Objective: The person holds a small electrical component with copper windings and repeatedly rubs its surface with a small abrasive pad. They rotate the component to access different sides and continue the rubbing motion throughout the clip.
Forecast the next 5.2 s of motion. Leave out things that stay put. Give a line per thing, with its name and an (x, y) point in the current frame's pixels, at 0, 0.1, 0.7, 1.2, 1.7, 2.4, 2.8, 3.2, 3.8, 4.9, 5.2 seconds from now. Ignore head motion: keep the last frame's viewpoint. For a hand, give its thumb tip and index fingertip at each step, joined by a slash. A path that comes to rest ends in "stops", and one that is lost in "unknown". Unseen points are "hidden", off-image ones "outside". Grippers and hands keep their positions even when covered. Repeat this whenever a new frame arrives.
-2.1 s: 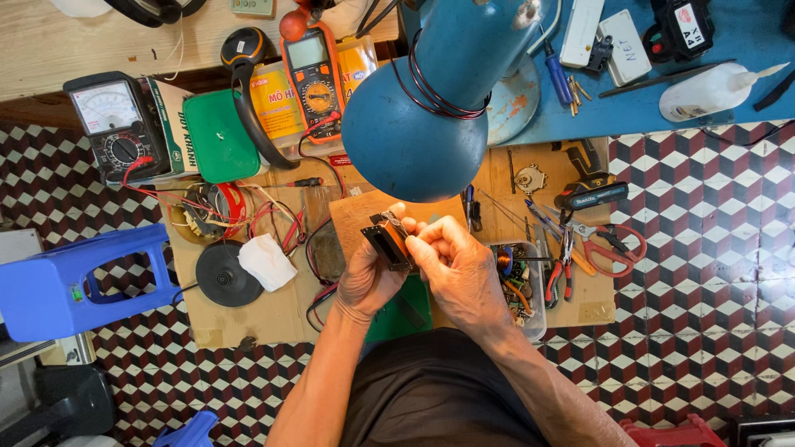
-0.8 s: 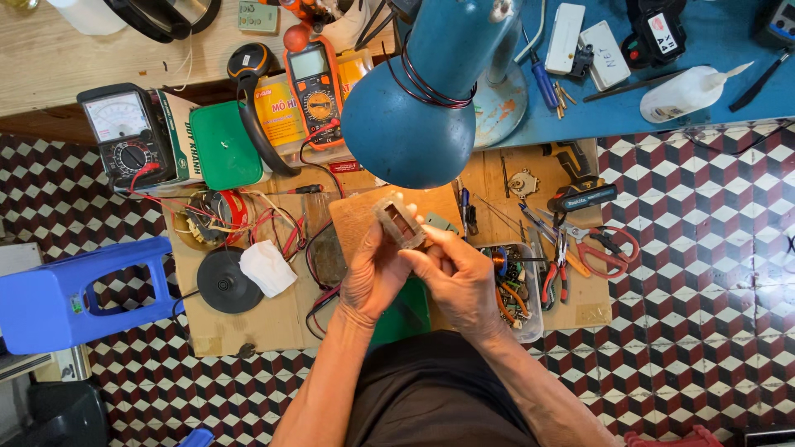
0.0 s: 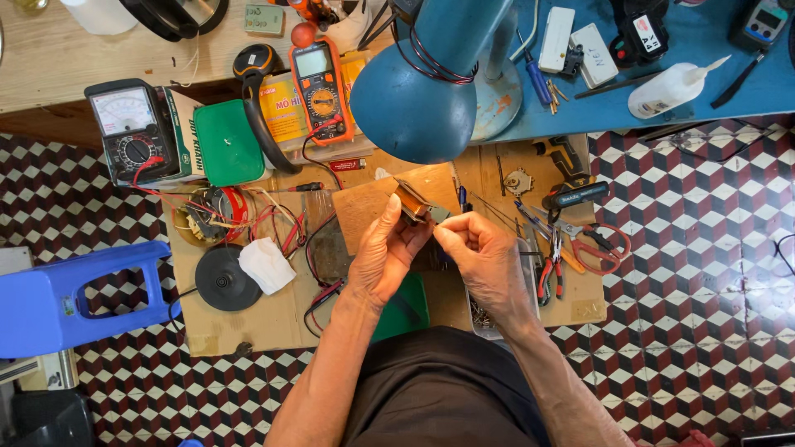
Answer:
left hand: (392, 202)/(410, 200) (391, 201)/(411, 201) (390, 203)/(413, 202) (392, 203)/(410, 199) (396, 207)/(412, 201) (402, 206)/(417, 203) (402, 204)/(420, 200) (399, 204)/(415, 203) (397, 205)/(416, 201) (402, 205)/(416, 191) (406, 212)/(423, 197)
right hand: (441, 231)/(439, 235) (440, 231)/(438, 234) (440, 227)/(438, 231) (442, 222)/(444, 224) (436, 227)/(441, 198) (441, 231)/(450, 207) (445, 229)/(451, 206) (448, 236)/(455, 232) (445, 239)/(450, 232) (447, 252)/(450, 252) (441, 234)/(442, 229)

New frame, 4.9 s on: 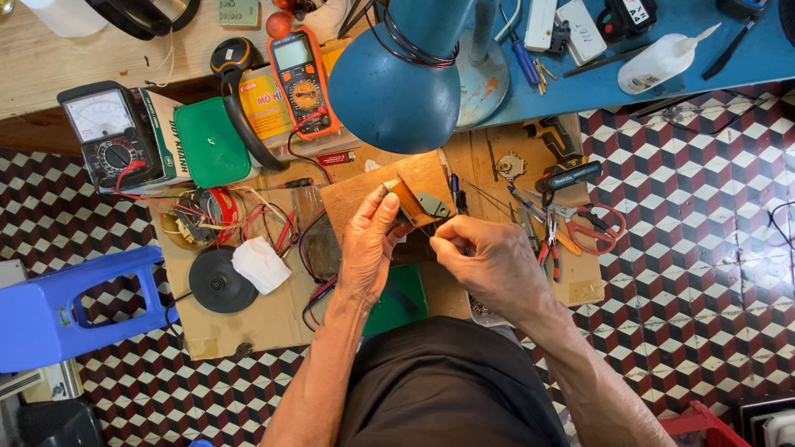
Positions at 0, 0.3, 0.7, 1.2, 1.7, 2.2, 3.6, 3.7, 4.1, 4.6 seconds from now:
small copper-wound transformer bobbin: (407, 201) (411, 208) (411, 210) (423, 227) (424, 234) (424, 233) (427, 230) (428, 230) (397, 205) (391, 199)
left hand: (390, 199)/(404, 184) (395, 206)/(411, 190) (398, 206)/(415, 193) (406, 219)/(426, 208) (406, 226)/(426, 210) (408, 225)/(426, 208) (426, 253)/(422, 205) (427, 255)/(424, 205) (384, 210)/(400, 195) (368, 199)/(384, 195)
right hand: (438, 244)/(442, 244) (431, 226)/(432, 221) (425, 224)/(427, 221) (430, 214)/(435, 206) (425, 200)/(430, 188) (426, 199)/(430, 193) (434, 201)/(438, 197) (432, 200)/(437, 197) (431, 207)/(433, 212) (421, 227)/(420, 221)

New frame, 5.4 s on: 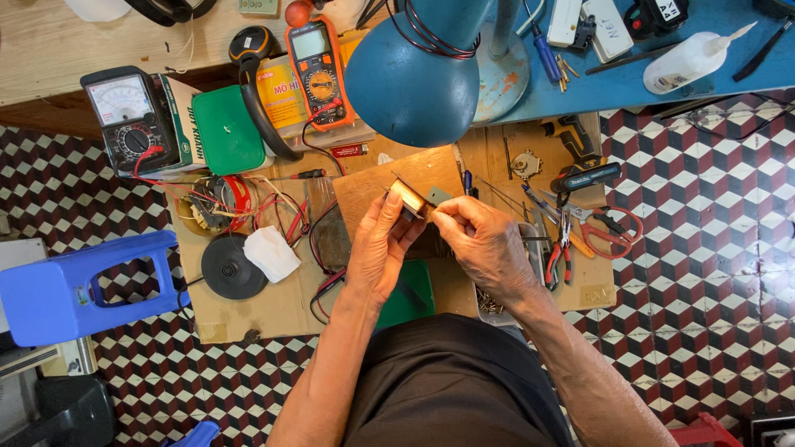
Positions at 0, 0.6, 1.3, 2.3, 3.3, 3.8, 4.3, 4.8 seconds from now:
small copper-wound transformer bobbin: (409, 200) (416, 202) (425, 233) (429, 237) (435, 231) (435, 231) (414, 208) (410, 206)
left hand: (392, 198)/(403, 194) (407, 205)/(407, 188) (412, 216)/(430, 218) (415, 231)/(429, 216) (430, 248)/(430, 207) (429, 251)/(429, 209) (391, 207)/(408, 201) (386, 205)/(407, 205)
right hand: (436, 218)/(438, 215) (431, 225)/(436, 223) (432, 213)/(447, 202) (435, 198)/(443, 194) (443, 208)/(442, 207) (442, 212)/(444, 215) (438, 224)/(438, 221) (432, 235)/(435, 229)

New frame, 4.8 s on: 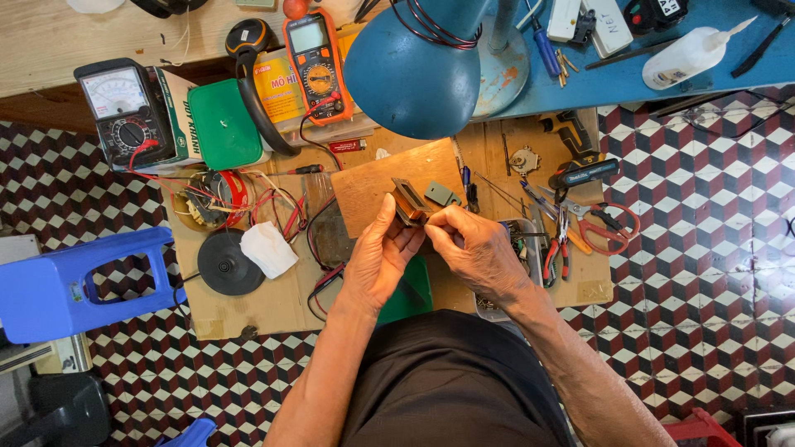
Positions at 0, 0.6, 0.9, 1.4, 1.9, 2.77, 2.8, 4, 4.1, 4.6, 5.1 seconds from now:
small copper-wound transformer bobbin: (409, 202) (408, 205) (414, 205) (419, 213) (419, 225) (423, 236) (424, 236) (428, 231) (428, 230) (424, 225) (410, 200)
left hand: (384, 202)/(406, 202) (391, 205)/(402, 196) (403, 206)/(402, 190) (405, 208)/(413, 196) (402, 211)/(419, 211) (408, 227)/(424, 220) (409, 229)/(424, 220) (421, 249)/(422, 211) (421, 249)/(421, 209) (416, 241)/(415, 206) (389, 204)/(404, 195)
right hand: (431, 232)/(434, 226) (435, 232)/(440, 228) (434, 234)/(437, 232) (427, 220)/(439, 213) (424, 216)/(443, 205) (433, 200)/(440, 189) (433, 201)/(441, 190) (438, 206)/(442, 197) (439, 206)/(444, 196) (433, 206)/(435, 211) (433, 224)/(434, 217)

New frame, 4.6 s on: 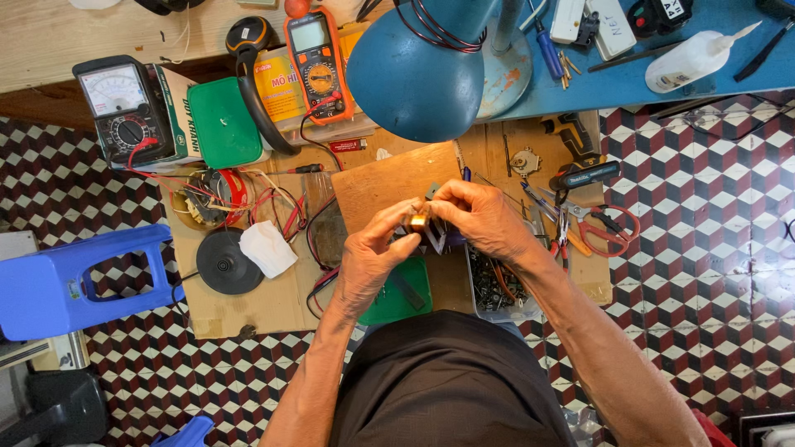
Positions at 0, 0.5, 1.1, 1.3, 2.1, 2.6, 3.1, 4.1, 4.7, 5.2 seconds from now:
small copper-wound transformer bobbin: (425, 225) (410, 199) (408, 199) (409, 201) (413, 205) (417, 215) (417, 222) (412, 227) (414, 231) (416, 234)
left hand: (416, 241)/(416, 205) (389, 203)/(405, 194) (389, 203)/(405, 197) (390, 202)/(406, 196) (402, 207)/(399, 190) (405, 212)/(412, 199) (400, 211)/(416, 210) (395, 217)/(408, 220) (397, 223)/(412, 221) (396, 225)/(416, 223)
right hand: (434, 206)/(436, 211) (433, 224)/(434, 216) (434, 233)/(435, 231) (433, 233)/(436, 231) (433, 237)/(436, 234) (428, 213)/(437, 206) (423, 208)/(435, 200) (413, 194)/(423, 184) (409, 202)/(422, 200) (409, 200)/(420, 208)

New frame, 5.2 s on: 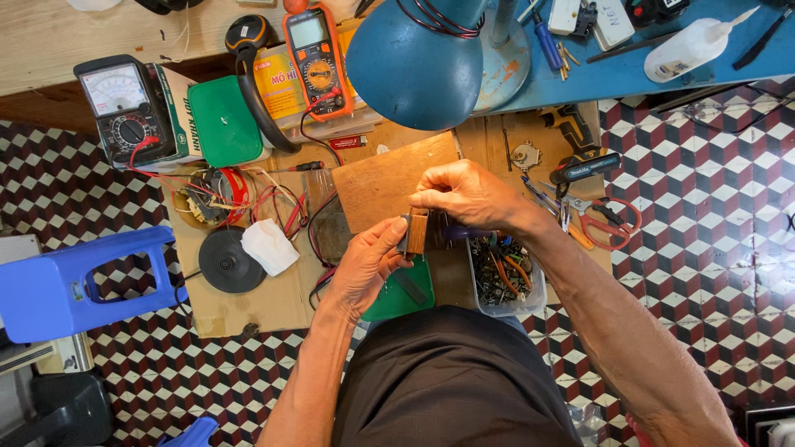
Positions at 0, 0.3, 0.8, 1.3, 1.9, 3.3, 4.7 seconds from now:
small copper-wound transformer bobbin: (416, 232) (417, 233) (430, 231) (429, 233) (433, 235) (417, 196) (414, 193)
left hand: (396, 223)/(416, 222) (399, 224)/(417, 218) (425, 253)/(419, 220) (429, 254)/(413, 220) (433, 255)/(432, 219) (400, 190)/(409, 179) (398, 195)/(401, 175)
right hand: (409, 198)/(419, 206) (411, 199)/(420, 207) (422, 202)/(429, 217) (420, 204)/(434, 222) (418, 199)/(414, 199) (433, 179)/(427, 182) (434, 211)/(439, 192)

